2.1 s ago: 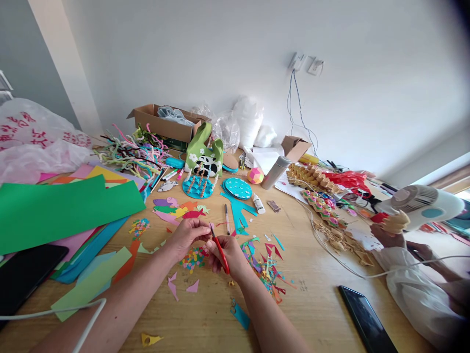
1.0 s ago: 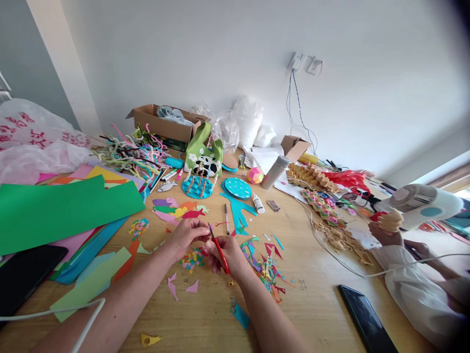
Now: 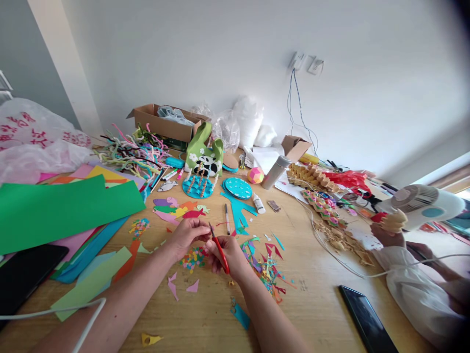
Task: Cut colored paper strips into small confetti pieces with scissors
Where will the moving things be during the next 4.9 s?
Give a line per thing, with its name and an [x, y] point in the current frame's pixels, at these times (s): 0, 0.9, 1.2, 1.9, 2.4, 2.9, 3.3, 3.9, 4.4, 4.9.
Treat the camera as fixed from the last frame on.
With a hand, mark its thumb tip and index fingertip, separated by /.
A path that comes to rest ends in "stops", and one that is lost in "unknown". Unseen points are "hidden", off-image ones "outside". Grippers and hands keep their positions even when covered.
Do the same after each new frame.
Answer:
red-handled scissors: [220, 249] [219, 249] [220, 249] [219, 249] [220, 247] [228, 241] stops
left hand: [212, 231]/[211, 231] [211, 229]/[208, 229] [211, 229]/[210, 229] [211, 229]/[209, 229] [210, 226]/[208, 226] [214, 236]/[213, 238] [205, 245]/[205, 248] [213, 235]/[211, 238] [213, 239]/[218, 240] [215, 236]/[212, 240]
right hand: [204, 244]/[207, 254] [204, 244]/[211, 255] [205, 243]/[210, 255] [204, 246]/[211, 255] [204, 242]/[211, 253] [215, 235]/[220, 237] [219, 235]/[223, 234] [215, 235]/[219, 236] stops

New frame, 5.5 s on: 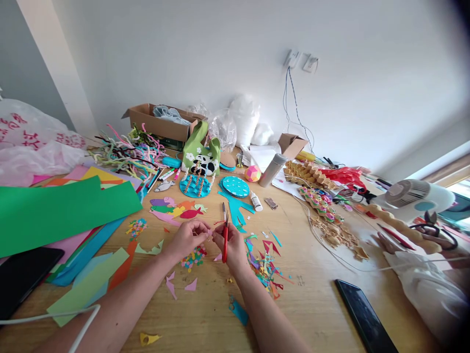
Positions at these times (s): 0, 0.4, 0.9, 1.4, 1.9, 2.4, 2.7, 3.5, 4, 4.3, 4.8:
red-handled scissors: [225, 238] [225, 239] [215, 244] stops
small pink paper piece: [210, 233] [211, 235] [208, 223] [208, 225] [208, 227] stops
left hand: [212, 233]/[210, 237] [211, 236]/[208, 240] [208, 223]/[207, 221] [208, 225]/[208, 225] [209, 226]/[208, 226] stops
right hand: [214, 234]/[217, 233] [211, 232]/[217, 234] [202, 240]/[210, 246] [202, 240]/[210, 248] [202, 240]/[205, 248] [201, 239]/[203, 248] [202, 238]/[203, 248] [202, 238]/[206, 249] stops

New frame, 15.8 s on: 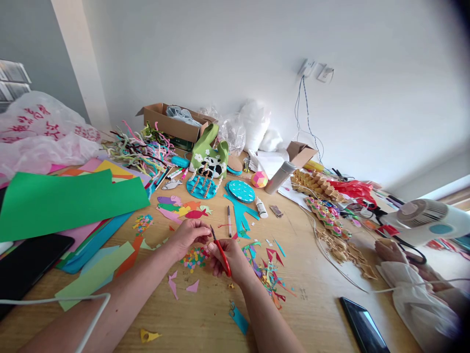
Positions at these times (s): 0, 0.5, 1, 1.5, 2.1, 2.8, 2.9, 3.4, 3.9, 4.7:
red-handled scissors: [220, 250] [220, 250] [221, 250] [220, 250] [220, 250] [230, 242] [230, 243] [235, 240] [227, 243] [217, 248]
small pink paper piece: [211, 232] [211, 231] [211, 231] [211, 231] [210, 232] [215, 240] [215, 241] [215, 238] [214, 236] [210, 236]
left hand: [212, 232]/[211, 232] [211, 231]/[210, 232] [211, 228]/[212, 230] [212, 231]/[210, 231] [212, 231]/[210, 230] [216, 239]/[214, 241] [216, 239]/[214, 241] [204, 251]/[206, 253] [214, 236]/[213, 234] [206, 237]/[209, 238]
right hand: [207, 245]/[211, 259] [206, 246]/[213, 260] [206, 246]/[211, 259] [206, 246]/[211, 259] [206, 246]/[213, 259] [215, 238]/[220, 240] [216, 238]/[220, 239] [222, 232]/[226, 234] [215, 240]/[219, 240] [218, 245]/[218, 249]

